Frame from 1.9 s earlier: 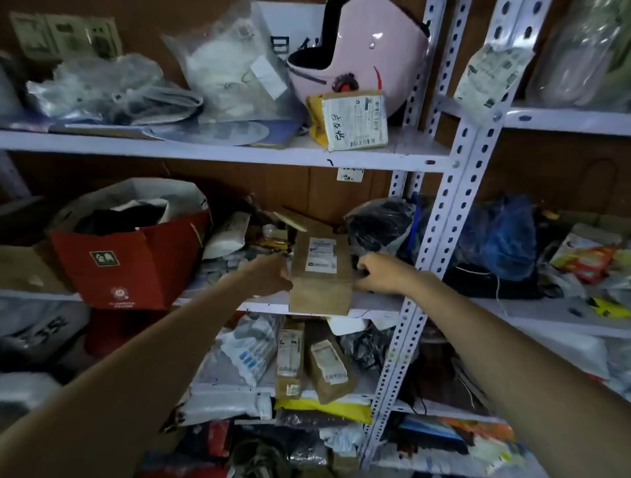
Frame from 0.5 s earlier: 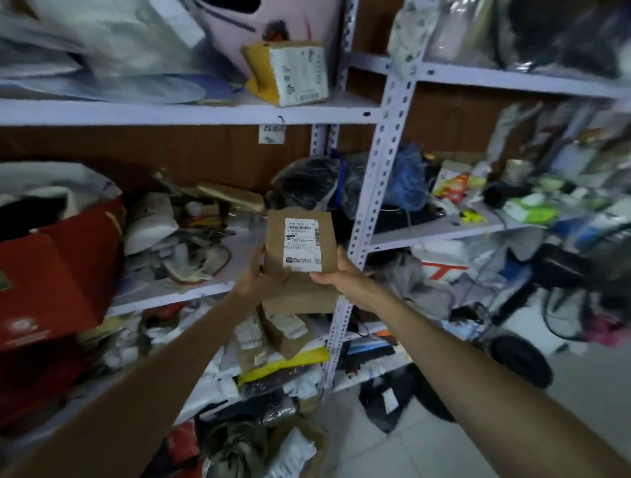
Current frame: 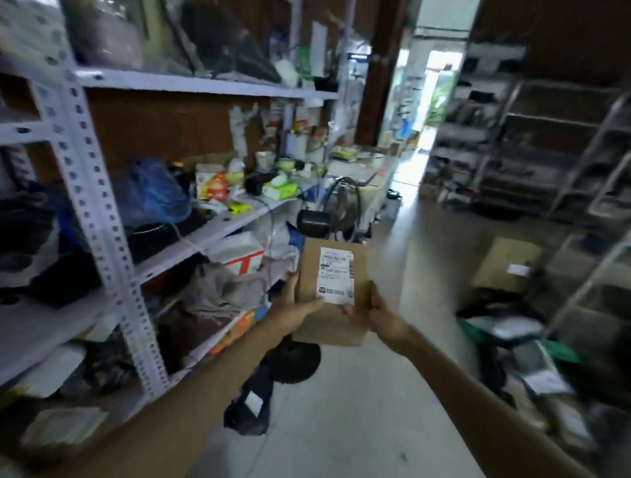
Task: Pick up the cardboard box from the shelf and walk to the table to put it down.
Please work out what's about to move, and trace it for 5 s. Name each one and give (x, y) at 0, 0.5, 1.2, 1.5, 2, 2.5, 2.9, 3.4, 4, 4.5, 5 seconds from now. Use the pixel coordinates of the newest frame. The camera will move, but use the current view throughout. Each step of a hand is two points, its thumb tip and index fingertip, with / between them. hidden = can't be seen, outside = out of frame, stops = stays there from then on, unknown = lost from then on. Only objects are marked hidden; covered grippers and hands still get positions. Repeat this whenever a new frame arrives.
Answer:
brown cardboard box with shipping label: (332, 291) outside outside outside hidden hidden hidden hidden outside outside outside
left hand: (330, 300)/(309, 273) (626, 379)/(592, 333) outside outside outside unknown
right hand: (344, 308)/(352, 278) outside outside unknown

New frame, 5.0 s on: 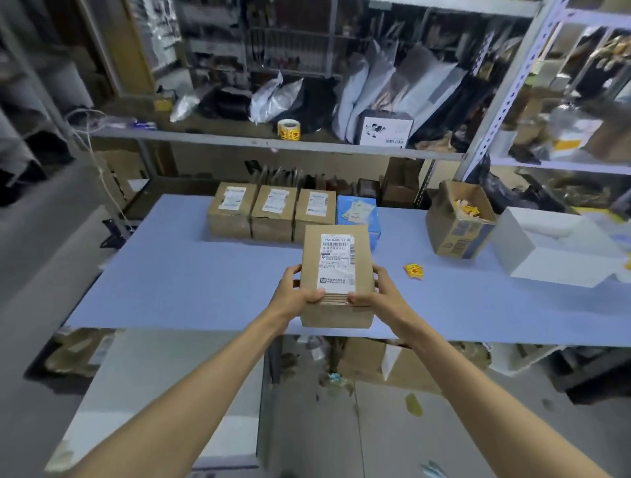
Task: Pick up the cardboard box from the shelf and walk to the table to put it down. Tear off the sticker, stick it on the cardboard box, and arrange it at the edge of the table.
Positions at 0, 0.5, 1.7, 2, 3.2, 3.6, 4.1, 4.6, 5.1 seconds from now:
brown cardboard box with shipping label: (337, 274) (340, 250) (348, 260) stops
left hand: (324, 290)/(305, 266) (333, 265)/(314, 250) (342, 258)/(325, 250) (339, 260)/(323, 246) (337, 254)/(327, 239) (360, 231)/(362, 231) (356, 238)/(355, 233) (350, 230)/(353, 231) (363, 236)/(363, 236)
right hand: (349, 296)/(362, 267) (354, 267)/(359, 247) (358, 262)/(365, 246) (358, 260)/(365, 244) (404, 259)/(401, 262) (375, 234)/(369, 225) (363, 239)/(367, 230) (363, 235)/(361, 233) (375, 232)/(378, 229)

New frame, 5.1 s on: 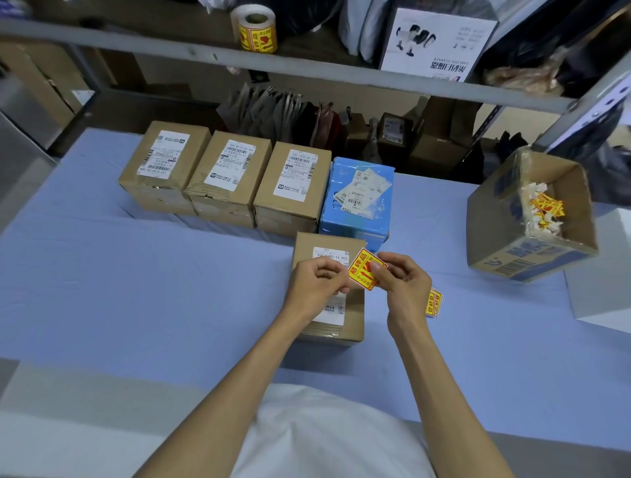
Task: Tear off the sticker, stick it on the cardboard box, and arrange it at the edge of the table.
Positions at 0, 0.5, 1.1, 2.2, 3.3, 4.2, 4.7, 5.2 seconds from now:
yellow and red fragile sticker: (367, 269) (354, 262) (361, 269) (341, 265) (339, 271) (343, 255) (352, 255) (345, 250)
left hand: (349, 269)/(349, 271) (334, 261)/(336, 257) (343, 269)/(347, 270) (341, 266)/(346, 267) (342, 260)/(337, 268) (335, 254)/(345, 253) (294, 243)/(308, 243) (309, 256)/(328, 244)
right hand: (373, 262)/(379, 256) (363, 275)/(360, 267) (371, 259)/(368, 260) (350, 270)/(343, 263) (349, 266)/(344, 269) (351, 263)/(344, 262) (368, 254)/(362, 256) (360, 248)/(354, 248)

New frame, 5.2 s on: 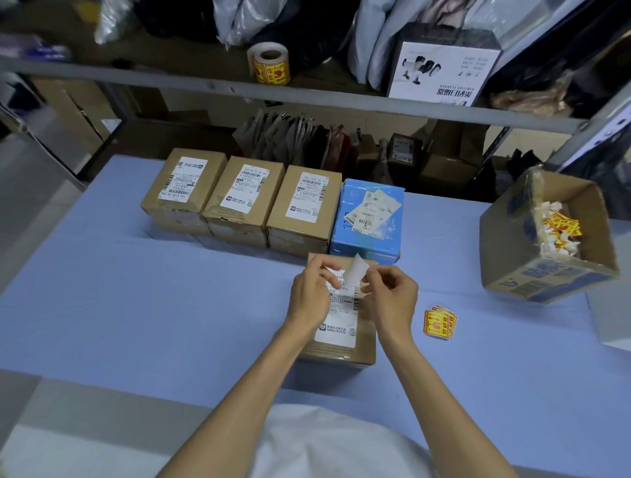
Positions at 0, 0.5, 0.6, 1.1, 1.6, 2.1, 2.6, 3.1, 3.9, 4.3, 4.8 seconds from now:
yellow and red fragile sticker: (356, 272) (352, 275) (350, 268) (351, 279) (350, 294) (357, 296) (357, 307) (359, 310) (356, 315) stops
left hand: (320, 278)/(338, 266) (342, 271)/(343, 270) (339, 267)/(340, 265) (344, 272)/(342, 274) (340, 287)/(340, 288) (344, 291)/(345, 287) (343, 298)/(341, 296) (345, 302)/(343, 300) (347, 314)/(341, 309) (352, 317)/(351, 303) (348, 314)/(346, 295)
right hand: (371, 270)/(364, 271) (365, 273)/(358, 272) (371, 269)/(368, 268) (369, 274)/(366, 276) (365, 288)/(369, 288) (372, 294)/(372, 293) (372, 305)/(370, 304) (371, 309)/(373, 307) (368, 316)/(369, 312) (359, 316)/(360, 306) (371, 306)/(365, 302)

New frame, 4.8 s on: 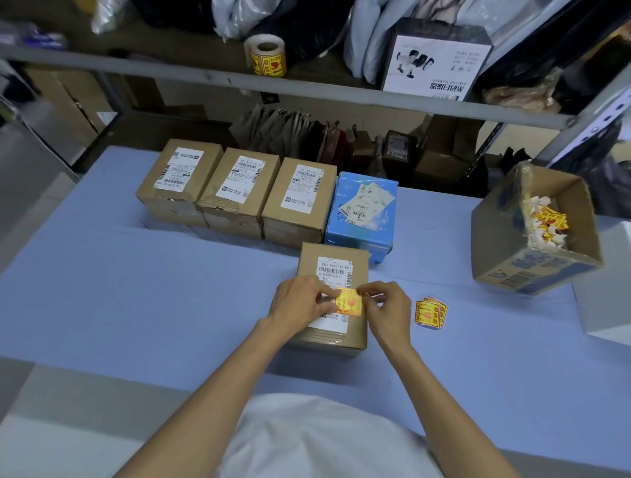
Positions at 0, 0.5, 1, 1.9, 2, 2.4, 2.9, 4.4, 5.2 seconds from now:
white sticker backing paper: hidden (324, 245) (333, 237) (352, 220) (355, 224) (347, 230) hidden hidden hidden
left hand: (341, 301)/(339, 283) (328, 250)/(337, 237) (349, 217)/(359, 222) (353, 223)/(351, 215) (354, 225)/(353, 218) (352, 229)/(341, 219) (402, 233)/(408, 222) (343, 258)/(348, 245) (317, 293)/(306, 262)
right hand: (363, 294)/(358, 289) (359, 244)/(357, 233) (349, 227)/(351, 220) (359, 224)/(357, 216) (360, 226)/(360, 215) (352, 222)/(350, 222) (417, 232)/(412, 225) (375, 265)/(376, 270) (359, 302)/(375, 281)

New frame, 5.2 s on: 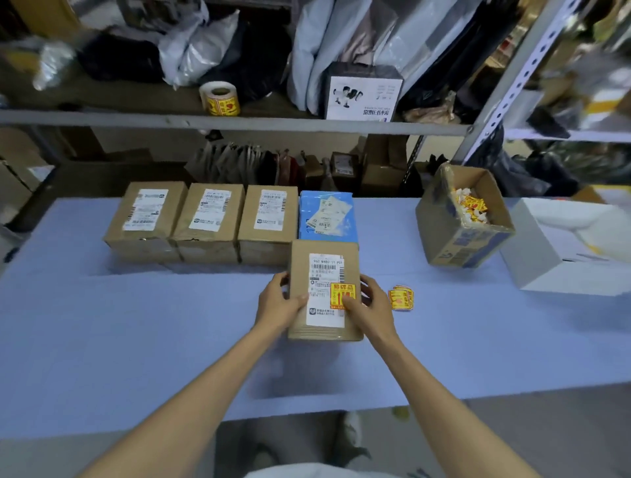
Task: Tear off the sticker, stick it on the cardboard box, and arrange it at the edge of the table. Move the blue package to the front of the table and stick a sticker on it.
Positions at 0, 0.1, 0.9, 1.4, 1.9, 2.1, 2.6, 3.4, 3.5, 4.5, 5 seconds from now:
brown cardboard box with shipping label: (325, 290) (336, 280) (399, 209) (392, 220) stops
yellow and red fragile sticker: (342, 296) (353, 286) (415, 206) (409, 215) stops
blue package with white labels: (328, 219) (328, 219) (328, 219) (328, 219) (328, 219) (331, 220) (336, 274) (335, 303) stops
left hand: (306, 295)/(289, 271) (315, 284)/(300, 260) (389, 209)/(378, 191) (389, 217)/(379, 204) (327, 229)/(311, 217) (323, 230)/(306, 215) (328, 284)/(302, 265) (327, 308)/(304, 282) (325, 312)/(303, 285) (319, 311)/(297, 283) (321, 309)/(298, 281)
right hand: (343, 295)/(352, 275) (356, 285)/(368, 262) (425, 212)/(423, 197) (420, 222)/(413, 217) (373, 229)/(364, 220) (345, 242)/(352, 225) (346, 277)/(365, 264) (349, 309)/(357, 283) (351, 310)/(356, 283) (388, 298)/(391, 287) (397, 302)/(398, 298)

